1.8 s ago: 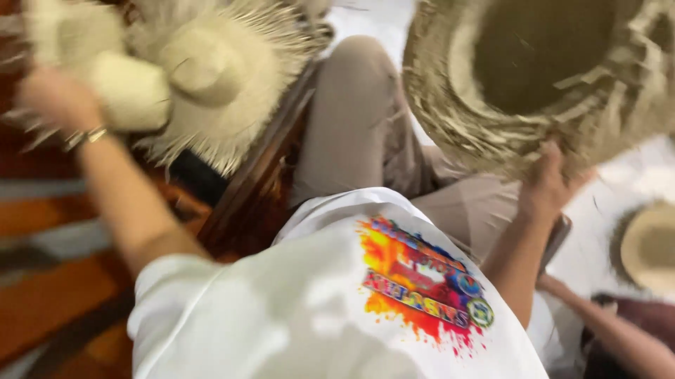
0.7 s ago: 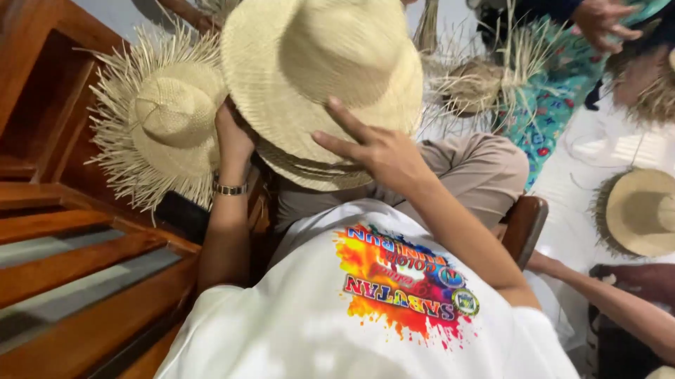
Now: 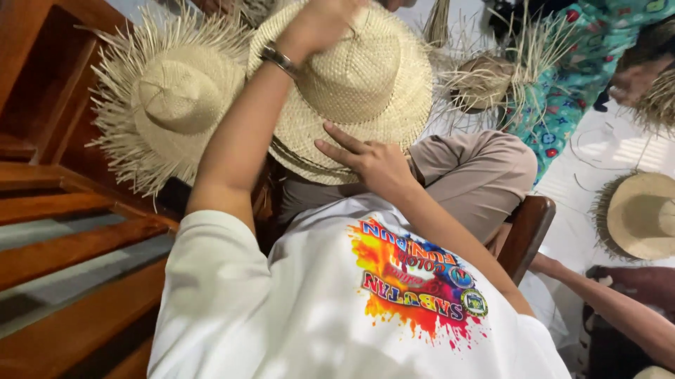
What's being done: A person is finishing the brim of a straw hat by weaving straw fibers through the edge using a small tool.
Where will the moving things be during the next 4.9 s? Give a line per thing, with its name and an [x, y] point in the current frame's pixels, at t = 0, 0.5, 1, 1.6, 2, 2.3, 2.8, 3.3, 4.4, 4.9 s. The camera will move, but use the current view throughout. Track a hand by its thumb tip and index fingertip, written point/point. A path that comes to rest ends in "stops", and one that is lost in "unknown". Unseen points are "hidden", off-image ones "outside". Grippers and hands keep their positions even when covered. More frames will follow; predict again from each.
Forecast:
finished straw hat with smooth brim: [346, 76] [337, 76] [78, 33] outside outside outside stops
stack of finished straw hats: [337, 103] [326, 102] [79, 41] outside outside outside stops
unfinished straw hat with fringed brim: [177, 100] [177, 100] [177, 100] [177, 100] [177, 100] [177, 100] [185, 98] [179, 94] [179, 99] [198, 62]
left hand: [344, 9]/[348, 9] [282, 57]/[280, 37] outside outside outside [119, 92]/[51, 72] [189, 96]/[183, 62] [237, 130]/[218, 111] [141, 82]/[143, 98] unknown
right hand: [361, 160]/[317, 143] [362, 157]/[327, 149] [453, 145]/[452, 125] [458, 157]/[446, 142] [457, 160]/[445, 145] [457, 162]/[446, 149] [464, 172]/[451, 158] [453, 169]/[442, 157] [460, 173]/[446, 158] [458, 172]/[444, 158]

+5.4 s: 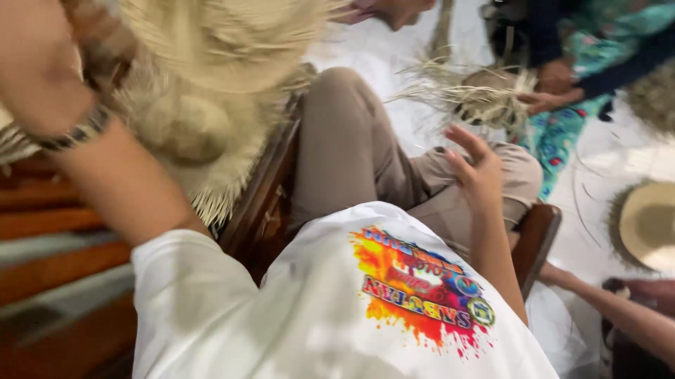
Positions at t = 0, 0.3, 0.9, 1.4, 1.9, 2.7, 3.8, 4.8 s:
unfinished straw hat with fringed brim: [237, 32] [443, 34] [515, 141] [504, 160] [439, 138] [441, 149] [444, 140] [447, 139]
small thin metal weaving tool: hidden [537, 117] [657, 169] [506, 159] [392, 152] [391, 173] [391, 130] [388, 132]
left hand: outside [328, 90]/[305, 85] [513, 79]/[541, 63] [450, 129]/[441, 107] [374, 132]/[365, 126] [391, 99]/[384, 92] [382, 109]/[383, 104] [386, 106]/[386, 105]
right hand: [450, 148]/[455, 126] [495, 113]/[504, 120] [620, 176]/[632, 197] outside [371, 184]/[392, 151] [395, 181]/[388, 170] [392, 155]/[396, 134] [385, 156]/[392, 133]

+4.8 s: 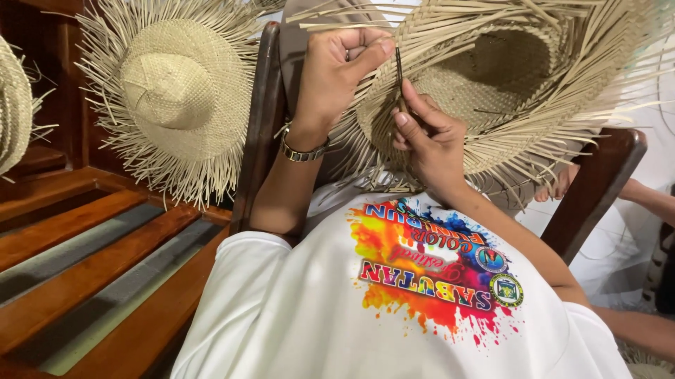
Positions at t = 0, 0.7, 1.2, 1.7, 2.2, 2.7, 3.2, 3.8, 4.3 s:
unfinished straw hat with fringed brim: [490, 76] [488, 73] [495, 71] [497, 69] [512, 76] [513, 76] [517, 78] stops
small thin metal weaving tool: [400, 82] [400, 88] [404, 78] [403, 87] [418, 78] [417, 81] [420, 85] [422, 84] [420, 79]
left hand: [393, 45]/[394, 42] [393, 46]/[394, 42] [398, 45]/[399, 42] [401, 41]/[400, 33] [415, 38]/[419, 39] [415, 48]/[417, 29] [416, 45]/[419, 46] [418, 45]/[422, 47] [416, 47]/[420, 42]
right hand: [397, 118]/[405, 83] [397, 121]/[405, 81] [399, 114]/[411, 78] [397, 114]/[410, 72] [408, 105]/[423, 75] [410, 115]/[424, 78] [415, 121]/[427, 81] stops

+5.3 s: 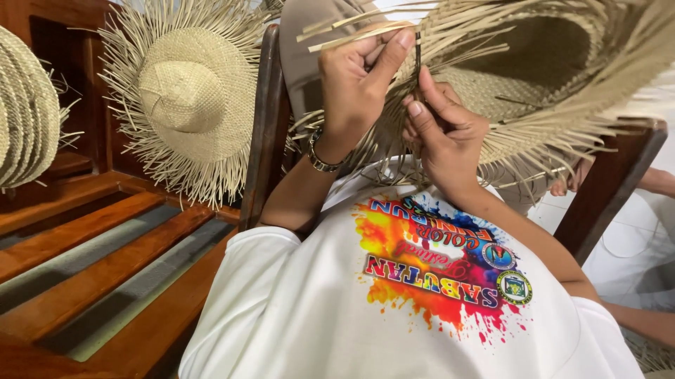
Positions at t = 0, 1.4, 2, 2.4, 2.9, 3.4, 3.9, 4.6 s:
unfinished straw hat with fringed brim: [517, 65] [499, 59] [475, 55] [478, 47] [461, 54] stops
small thin metal weaving tool: [418, 72] [401, 56] [395, 26] [386, 77] [377, 91] stops
left hand: [408, 38]/[415, 29] [353, 60]/[376, 56] [384, 78]/[372, 73] [408, 125]/[399, 136] [342, 78]/[341, 86] [342, 63]/[352, 76] [338, 68]/[336, 78] [354, 68]/[351, 78]
right hand: [411, 107]/[424, 73] [404, 88]/[409, 62] [397, 54]/[403, 27] [395, 92]/[392, 73] [381, 104]/[382, 92] stops

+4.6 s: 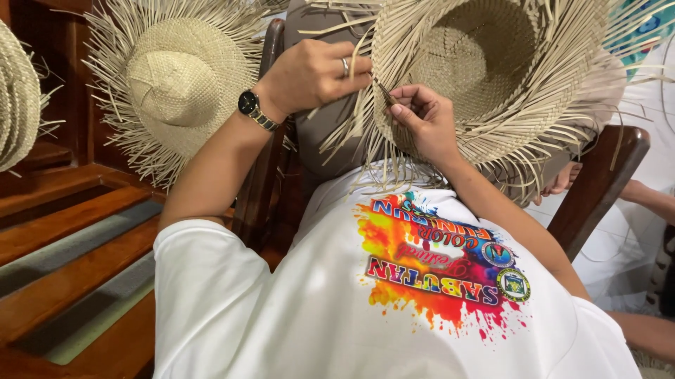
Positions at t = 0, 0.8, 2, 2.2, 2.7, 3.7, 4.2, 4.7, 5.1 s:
small thin metal weaving tool: [387, 95] [385, 97] [383, 94] [383, 95] [383, 95] [381, 93] [384, 95] [399, 108] [407, 112]
left hand: [367, 72]/[362, 81] [361, 78]/[358, 81] [369, 68]/[363, 77] [366, 61]/[367, 68] [357, 67]/[366, 67] [370, 89]/[370, 87] [364, 79]/[373, 85] [367, 84]/[370, 81] [366, 82]/[365, 73]
right hand: [391, 106]/[392, 96] [391, 105]/[387, 99] [390, 105]/[386, 100] [390, 105]/[386, 100] [392, 105]/[384, 99] [385, 102]/[387, 91] [398, 112]/[390, 97] [429, 135]/[406, 116] [439, 141]/[415, 119]

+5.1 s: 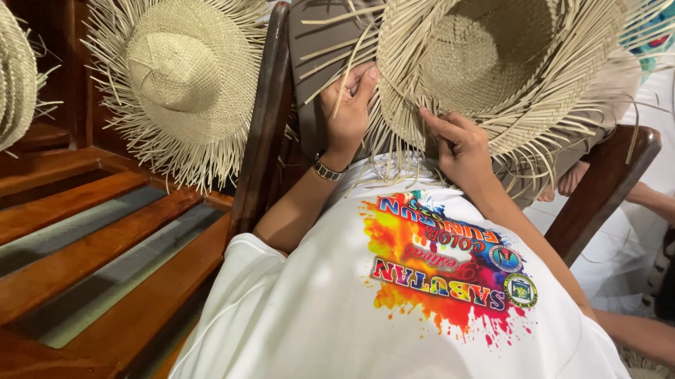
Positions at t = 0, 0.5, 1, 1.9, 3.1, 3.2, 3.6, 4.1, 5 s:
small thin metal weaving tool: [415, 105] [414, 105] [413, 96] [413, 62] [408, 62] [408, 62] [406, 91] [398, 92] [398, 92]
left hand: [374, 73]/[373, 64] [377, 64]/[381, 67] [372, 64]/[375, 60] [375, 66]/[375, 63] [377, 67]/[378, 87] [382, 70]/[379, 84] [381, 78]/[377, 77] [380, 81]/[378, 71] [383, 83]/[378, 71]
right hand: [445, 136]/[422, 113] [443, 136]/[422, 112] [424, 125]/[424, 99] [389, 80]/[397, 86] [397, 80]/[406, 87] [397, 82]/[404, 88] [425, 104]/[416, 80] [425, 120]/[409, 100] [418, 111]/[409, 99]

